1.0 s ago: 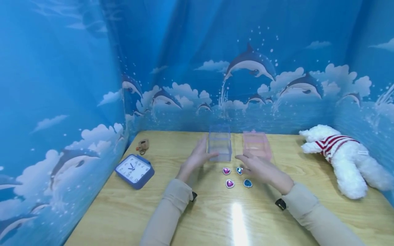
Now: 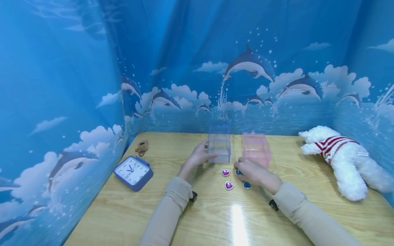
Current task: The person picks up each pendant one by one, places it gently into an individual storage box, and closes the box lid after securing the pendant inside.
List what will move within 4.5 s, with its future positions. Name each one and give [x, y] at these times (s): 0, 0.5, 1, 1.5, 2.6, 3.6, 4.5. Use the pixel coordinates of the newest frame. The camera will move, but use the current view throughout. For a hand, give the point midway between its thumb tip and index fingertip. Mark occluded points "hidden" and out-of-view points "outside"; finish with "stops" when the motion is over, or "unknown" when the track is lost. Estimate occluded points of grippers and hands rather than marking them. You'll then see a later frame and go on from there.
blue heart pendant: [238, 172] [240, 172] [237, 162] [229, 152] [217, 146] [210, 149] [213, 152]
right hand: [236, 175] [237, 174] [234, 164] [225, 155] [214, 148] [211, 149] [223, 140]

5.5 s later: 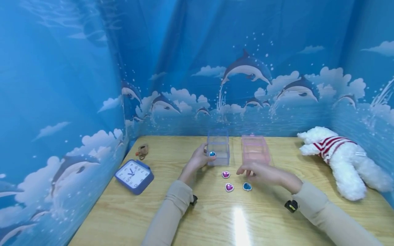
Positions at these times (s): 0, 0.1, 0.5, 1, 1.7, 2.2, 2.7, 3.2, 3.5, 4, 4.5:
blue heart pendant: [247, 187] [247, 187] [247, 187] [246, 184] [241, 173] [231, 158] [226, 152] [223, 149] [221, 149] [221, 152] [219, 155]
right hand: [242, 178] [243, 182] [246, 190] [245, 189] [240, 175] [228, 161] [223, 155] [220, 152] [219, 152] [219, 154] [219, 156]

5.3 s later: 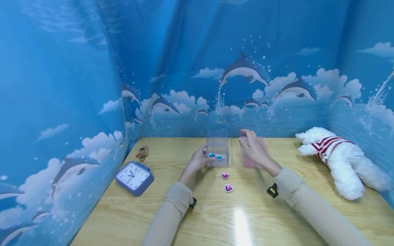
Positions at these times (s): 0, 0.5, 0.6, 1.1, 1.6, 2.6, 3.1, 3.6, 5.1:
pink heart pendant: [225, 176] [225, 176] [225, 176] [225, 176] [227, 176] [233, 158] [238, 151] [245, 148] [250, 153]
left hand: [211, 151] [211, 150] [211, 150] [226, 166] [226, 178] [235, 161] [240, 153] [247, 151] [252, 155]
right hand: [239, 134] [258, 146] [259, 148] [259, 152] [260, 152] stops

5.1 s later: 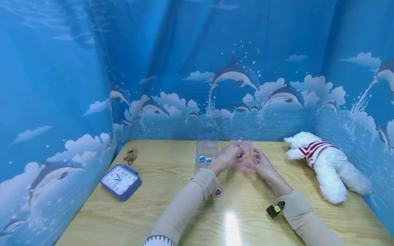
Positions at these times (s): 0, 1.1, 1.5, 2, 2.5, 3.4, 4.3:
pink heart pendant: [218, 193] [218, 193] [218, 193] [218, 190] [221, 187] [235, 159] [243, 153]
left hand: [242, 158] [227, 165] [223, 184] [220, 194] [225, 191] [237, 163] [244, 156]

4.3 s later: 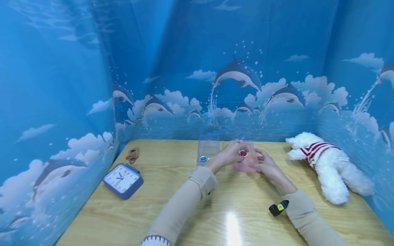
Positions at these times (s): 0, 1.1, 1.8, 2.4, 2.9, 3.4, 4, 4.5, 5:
pink heart pendant: [244, 153] hidden [253, 166] stops
left hand: [245, 156] [250, 158] [231, 139] [235, 140] [236, 137] [239, 147] [239, 152] [221, 134] [198, 135]
right hand: [253, 156] [252, 156] [259, 139] [257, 139] [259, 140] [257, 148] [258, 151] [248, 136] [221, 135]

